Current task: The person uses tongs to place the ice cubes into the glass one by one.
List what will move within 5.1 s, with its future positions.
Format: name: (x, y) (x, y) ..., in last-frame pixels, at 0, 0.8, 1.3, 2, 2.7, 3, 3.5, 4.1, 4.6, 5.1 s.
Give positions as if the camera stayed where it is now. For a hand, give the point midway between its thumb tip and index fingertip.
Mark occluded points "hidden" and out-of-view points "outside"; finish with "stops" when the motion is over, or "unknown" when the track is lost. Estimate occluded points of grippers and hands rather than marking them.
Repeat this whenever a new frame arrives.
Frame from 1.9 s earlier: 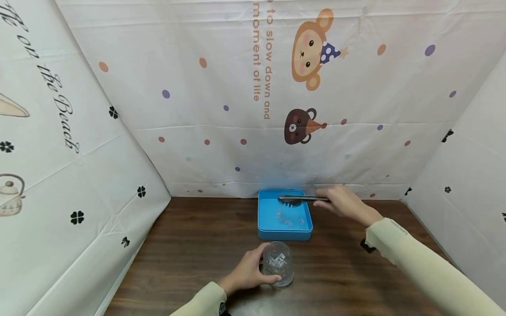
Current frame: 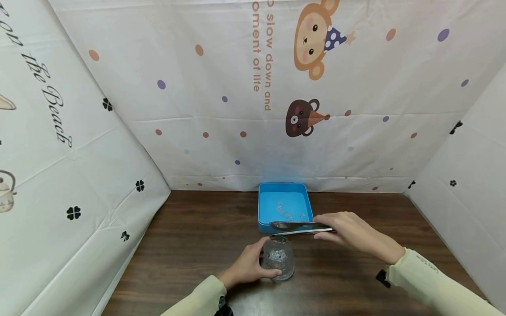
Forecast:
metal tongs: (302, 228) (301, 193) (300, 187) (293, 193) (293, 195) (293, 195) (293, 193) (299, 182) (304, 183) (303, 191)
clear ice cube: hidden hidden hidden hidden hidden hidden (279, 201) (282, 186) (287, 188) (284, 197)
right hand: (315, 232) (312, 195) (311, 188) (303, 194) (303, 197) (303, 198) (305, 197) (312, 185) (319, 190) (319, 199)

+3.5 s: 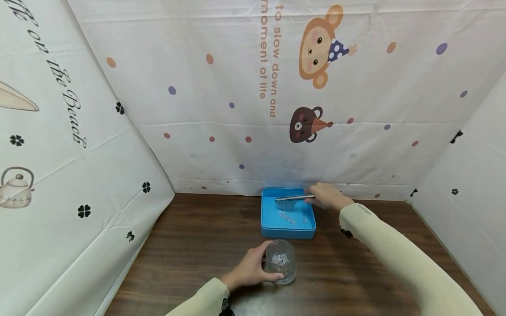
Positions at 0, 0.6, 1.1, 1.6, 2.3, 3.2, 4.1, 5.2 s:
metal tongs: (296, 198) (302, 187) (306, 188) (306, 196) (305, 223) (304, 233) (305, 233) (301, 192)
clear ice cube: (282, 205) (285, 191) (290, 193) (287, 201) (284, 230) (280, 242) hidden hidden
right hand: (308, 202) (314, 191) (322, 196) (321, 203) (325, 231) (322, 242) (318, 237) (312, 194)

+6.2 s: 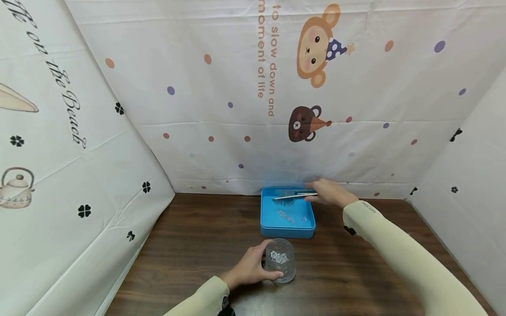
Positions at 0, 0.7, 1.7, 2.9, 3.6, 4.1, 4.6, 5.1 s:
metal tongs: (296, 195) (292, 200) (295, 202) (297, 197) (304, 191) (308, 194) (309, 207) (307, 225)
clear ice cube: hidden hidden hidden (284, 205) (286, 195) (290, 199) (289, 213) (283, 231)
right hand: (306, 196) (302, 201) (305, 203) (309, 201) (317, 194) (322, 200) (324, 214) (323, 231)

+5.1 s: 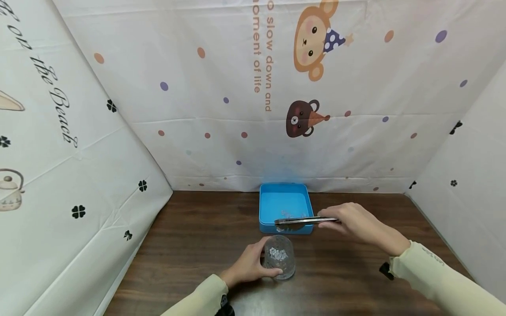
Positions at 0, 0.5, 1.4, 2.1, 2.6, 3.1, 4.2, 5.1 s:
metal tongs: (306, 221) (304, 225) (304, 222) (304, 194) (303, 187) (301, 193) (293, 199) (292, 197)
clear ice cube: (281, 228) (277, 238) hidden hidden hidden hidden hidden hidden
right hand: (322, 227) (318, 229) (318, 225) (316, 196) (314, 189) (310, 193) (304, 202) (304, 200)

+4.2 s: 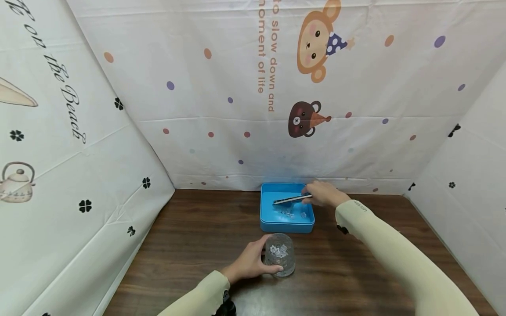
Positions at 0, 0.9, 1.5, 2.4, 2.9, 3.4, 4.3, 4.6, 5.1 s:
metal tongs: (294, 198) (293, 196) (298, 186) (302, 187) (304, 197) (305, 218) (302, 227) stops
clear ice cube: (279, 211) (280, 205) (283, 192) (286, 193) (286, 204) (282, 227) (280, 241) hidden hidden
right hand: (304, 201) (305, 200) (309, 189) (314, 191) (320, 204) (322, 225) (316, 232) stops

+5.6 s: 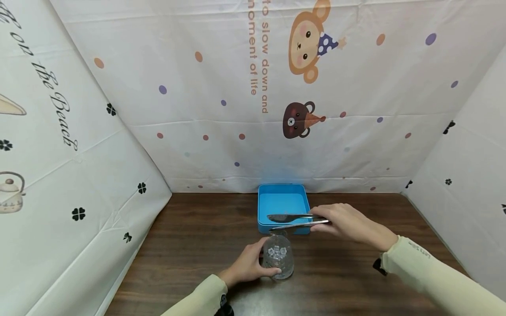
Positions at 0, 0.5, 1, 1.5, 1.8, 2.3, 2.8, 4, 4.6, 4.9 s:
metal tongs: (299, 220) (302, 201) (303, 192) (303, 195) (300, 199) (298, 202) (299, 204) (299, 201) (301, 188) (301, 186)
clear ice cube: hidden hidden hidden hidden hidden hidden (285, 215) (286, 209) (286, 192) (286, 190)
right hand: (313, 225) (315, 205) (315, 195) (314, 197) (311, 200) (309, 203) (310, 206) (311, 205) (314, 192) (315, 189)

